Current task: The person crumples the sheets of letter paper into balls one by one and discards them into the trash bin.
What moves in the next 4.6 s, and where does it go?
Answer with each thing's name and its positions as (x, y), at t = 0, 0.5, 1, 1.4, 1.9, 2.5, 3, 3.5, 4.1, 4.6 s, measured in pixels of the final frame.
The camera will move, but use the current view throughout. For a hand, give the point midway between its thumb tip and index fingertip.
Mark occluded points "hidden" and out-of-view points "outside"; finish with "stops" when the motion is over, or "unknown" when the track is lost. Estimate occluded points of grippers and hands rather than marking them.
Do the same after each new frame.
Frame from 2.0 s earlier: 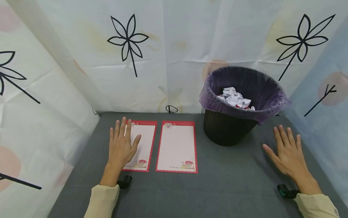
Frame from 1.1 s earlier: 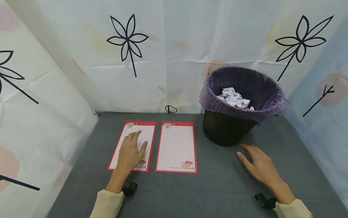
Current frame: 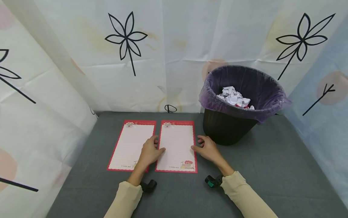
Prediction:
red-bordered letter paper sheet: (177, 147) (178, 146) (178, 147) (177, 145) (174, 146) (179, 136) (177, 137) (176, 138) (179, 137) (179, 136)
left hand: (160, 143) (161, 143) (160, 143) (158, 142) (153, 141) (150, 147) (147, 148) (148, 145) (153, 143) (156, 139)
right hand: (194, 142) (193, 143) (194, 140) (193, 137) (192, 144) (196, 145) (206, 137) (206, 134) (199, 132) (192, 133)

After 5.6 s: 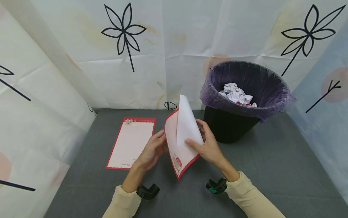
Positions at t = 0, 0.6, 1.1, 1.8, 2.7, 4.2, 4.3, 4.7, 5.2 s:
left hand: (170, 133) (173, 135) (173, 134) (173, 134) (174, 135) (173, 135) (173, 135) (173, 136) (176, 139)

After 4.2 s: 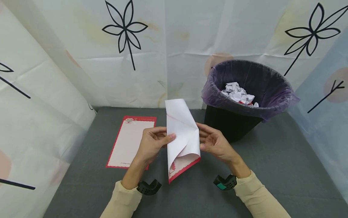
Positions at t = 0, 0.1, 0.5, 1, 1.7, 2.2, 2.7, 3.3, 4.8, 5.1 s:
red-bordered letter paper sheet: (182, 137) (182, 137) (183, 136) (186, 134) (185, 132) (181, 127) (180, 125) (181, 123) (187, 128) (189, 129)
left hand: (174, 134) (174, 135) (175, 135) (177, 138) (179, 137) (175, 133) (176, 131) (177, 130) (179, 128) (180, 131)
right hand: (195, 134) (193, 133) (189, 133) (190, 131) (188, 132) (190, 129) (187, 133) (188, 131) stops

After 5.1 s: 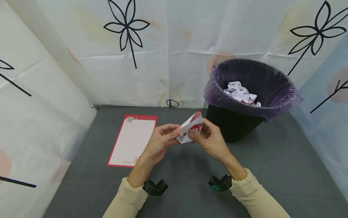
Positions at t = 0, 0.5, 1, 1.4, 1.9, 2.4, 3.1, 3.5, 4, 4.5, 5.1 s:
left hand: (181, 130) (181, 133) (182, 132) (181, 135) (182, 137) (186, 131) (186, 130) (184, 130) (185, 130) (180, 125) (186, 130)
right hand: (189, 129) (188, 128) (195, 122) (192, 123) (190, 128) (194, 128) (193, 125) (190, 129) (190, 127) (193, 125) (193, 129)

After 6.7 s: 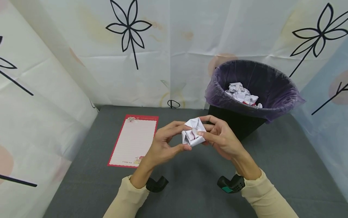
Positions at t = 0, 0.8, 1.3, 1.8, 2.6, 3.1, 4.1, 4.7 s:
left hand: (190, 140) (190, 138) (188, 136) (188, 134) (185, 131) (189, 131) (194, 139) (191, 135)

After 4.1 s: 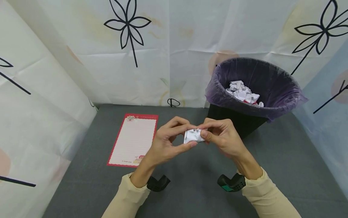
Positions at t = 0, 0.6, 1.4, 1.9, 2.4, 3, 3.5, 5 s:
red-bordered letter paper sheet: (194, 136) (192, 132) (190, 128) (192, 136) (192, 127) (195, 126) (192, 126) (197, 134)
left hand: (194, 138) (191, 134) (186, 129) (190, 136) (187, 122) (191, 126) (192, 128) (199, 138)

